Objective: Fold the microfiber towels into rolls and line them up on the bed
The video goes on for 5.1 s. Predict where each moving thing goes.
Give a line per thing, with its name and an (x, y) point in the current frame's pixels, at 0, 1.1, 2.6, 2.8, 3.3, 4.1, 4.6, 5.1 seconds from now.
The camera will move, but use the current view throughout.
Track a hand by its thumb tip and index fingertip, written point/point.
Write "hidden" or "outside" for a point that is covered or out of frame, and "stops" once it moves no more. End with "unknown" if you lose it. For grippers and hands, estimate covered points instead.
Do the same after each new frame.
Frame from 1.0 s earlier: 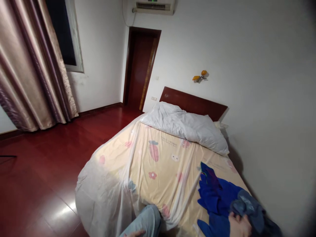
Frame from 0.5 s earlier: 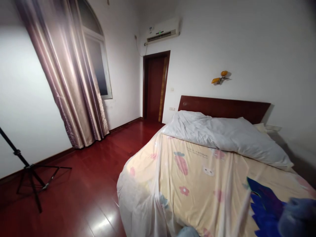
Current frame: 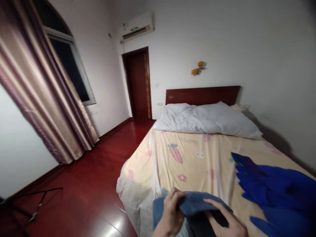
gray-blue microfiber towel: (193, 207) (182, 213) (177, 218) (176, 217) (183, 198) (176, 182) (178, 190) (176, 161)
left hand: (186, 202)/(189, 199) (173, 193)/(170, 193) (132, 181)/(141, 173) (129, 178)/(137, 171) (133, 153)/(133, 153) (127, 152)/(126, 151) (129, 156)/(127, 156) (138, 137)/(137, 136)

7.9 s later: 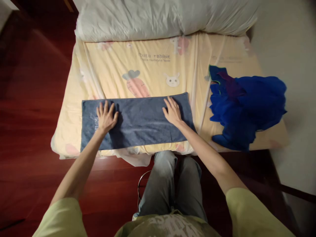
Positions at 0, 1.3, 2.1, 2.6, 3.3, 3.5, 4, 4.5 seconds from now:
left hand: (117, 112)/(112, 103) (127, 131)/(120, 125) (111, 132)/(101, 124) (110, 132)/(102, 123) (129, 151)/(125, 140) (161, 178)/(160, 165) (142, 197)/(145, 192) (135, 166)/(140, 163)
right hand: (164, 107)/(165, 98) (172, 128)/(175, 118) (176, 110)/(179, 103) (176, 100)/(178, 94) (178, 210)/(175, 195) (172, 210)/(168, 198) (152, 190)/(151, 182) (142, 154)/(144, 150)

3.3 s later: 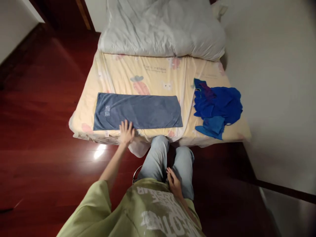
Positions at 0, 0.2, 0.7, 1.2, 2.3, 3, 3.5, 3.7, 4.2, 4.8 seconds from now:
gray-blue microfiber towel: (138, 111) (138, 111) (138, 111) (138, 111) (142, 111) (143, 108) (165, 94) (173, 86) (191, 96) (187, 120)
left hand: (133, 129)/(130, 122) (156, 149)/(156, 141) (140, 168)/(142, 167) (138, 140)/(141, 139) (143, 93)/(142, 92) (141, 85)/(142, 84) (130, 49)/(127, 46) (119, 33)/(112, 26) (118, 20)/(110, 12) (121, 77)/(120, 72)
right hand: (168, 172)/(166, 165) (163, 166)/(161, 161) (150, 151)/(149, 149) (143, 131)/(145, 129) (143, 127)/(142, 127) (147, 127)/(147, 127) (211, 96)/(208, 94) (263, 55)/(252, 54) outside (271, 96)/(271, 95)

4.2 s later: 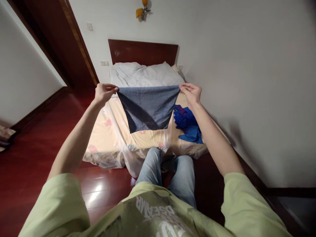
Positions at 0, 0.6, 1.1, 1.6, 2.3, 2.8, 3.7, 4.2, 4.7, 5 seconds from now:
gray-blue microfiber towel: (149, 108) (150, 119) (145, 116) (144, 114) (145, 132) stops
left hand: (119, 89)/(116, 88) (120, 104)/(120, 103) (126, 100)/(123, 100) (124, 124)/(126, 123) (130, 144)/(130, 145) (131, 139)/(130, 142) (130, 120)/(128, 119) (128, 141)/(127, 141) (136, 134)/(134, 129) (136, 140)/(135, 134)
right hand: (179, 85)/(181, 85) (181, 104)/(184, 104) (165, 101)/(168, 101) (162, 122)/(163, 121) (161, 140)/(163, 141) (160, 139)/(162, 142) (161, 139)/(161, 142) (160, 138)/(161, 142) (160, 139)/(160, 142) (158, 133)/(159, 133)

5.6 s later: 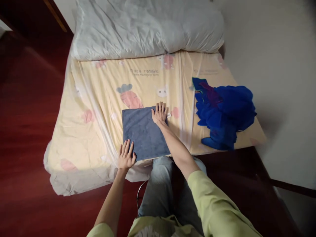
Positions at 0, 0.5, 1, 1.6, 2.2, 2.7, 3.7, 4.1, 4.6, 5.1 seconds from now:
left hand: (134, 153)/(133, 142) (135, 153)/(134, 142) (134, 152)/(134, 142) (134, 154)/(134, 143) (137, 119)/(134, 111) (127, 169)/(131, 158) (125, 160)/(130, 153) (126, 158)/(127, 154) (125, 157)/(126, 157) (125, 156)/(124, 152)
right hand: (152, 111)/(155, 104) (128, 122)/(130, 114) (122, 126)/(119, 119) (148, 129)/(148, 120) (166, 149)/(165, 139) (170, 157)/(167, 147) (175, 153)/(169, 147) (178, 154)/(172, 148) (176, 148)/(174, 148) (176, 147)/(173, 146)

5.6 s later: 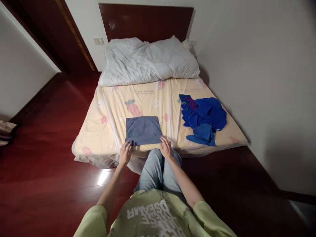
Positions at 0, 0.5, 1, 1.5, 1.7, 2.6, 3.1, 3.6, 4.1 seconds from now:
left hand: (131, 148)/(131, 142) (130, 146)/(134, 139) (128, 149)/(133, 143) (127, 150)/(129, 143) (127, 148)/(128, 144) (126, 141)/(126, 143) (129, 145)/(130, 140) stops

